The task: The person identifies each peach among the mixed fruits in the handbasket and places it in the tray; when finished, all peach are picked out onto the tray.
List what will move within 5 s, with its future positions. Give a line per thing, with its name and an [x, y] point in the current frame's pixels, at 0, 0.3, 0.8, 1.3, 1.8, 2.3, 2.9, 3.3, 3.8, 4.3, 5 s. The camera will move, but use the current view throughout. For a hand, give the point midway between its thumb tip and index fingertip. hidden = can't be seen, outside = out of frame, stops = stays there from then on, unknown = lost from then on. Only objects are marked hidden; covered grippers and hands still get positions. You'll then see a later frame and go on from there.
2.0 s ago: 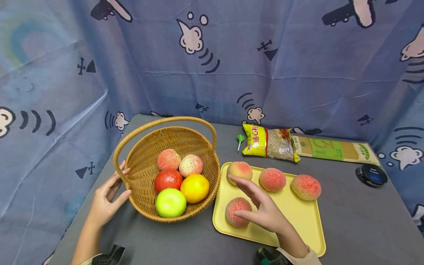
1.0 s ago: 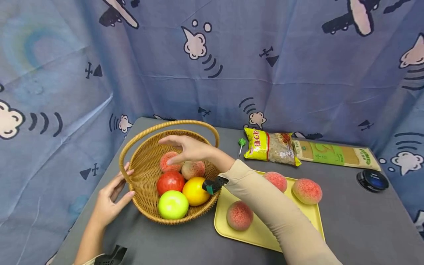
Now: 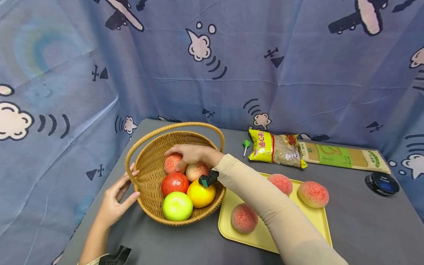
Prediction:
pink-red peach: [175, 164] [174, 165] [173, 162] [163, 161] [186, 170] [232, 183] [269, 200] [276, 214] [278, 220] [281, 224] [278, 227]
right hand: [178, 162] [179, 163] [179, 160] [171, 158] [196, 166] [242, 182] [281, 199] [286, 212] [291, 216] [290, 220] [276, 202]

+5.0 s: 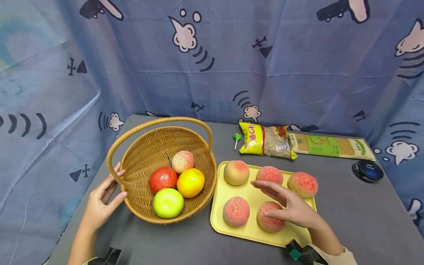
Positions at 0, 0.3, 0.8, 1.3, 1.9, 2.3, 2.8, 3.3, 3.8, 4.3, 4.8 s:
pale speckled peach: [183, 162] [183, 162] [183, 162] [183, 162] [183, 162] [182, 163] [180, 163] [181, 163] [180, 163] [181, 163] [173, 156]
right hand: [267, 196] [236, 180] [191, 155] [176, 142] [183, 151] [184, 154] [183, 155] [184, 156] [184, 156] [185, 160] [179, 153]

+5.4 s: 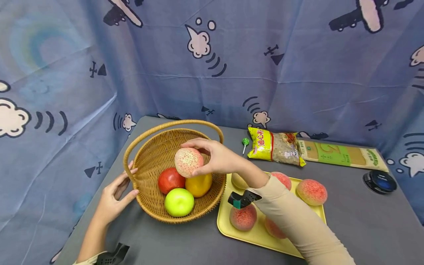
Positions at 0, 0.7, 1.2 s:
pale speckled peach: [189, 162] [276, 186] [313, 217]
right hand: [195, 160] [283, 184] [318, 211]

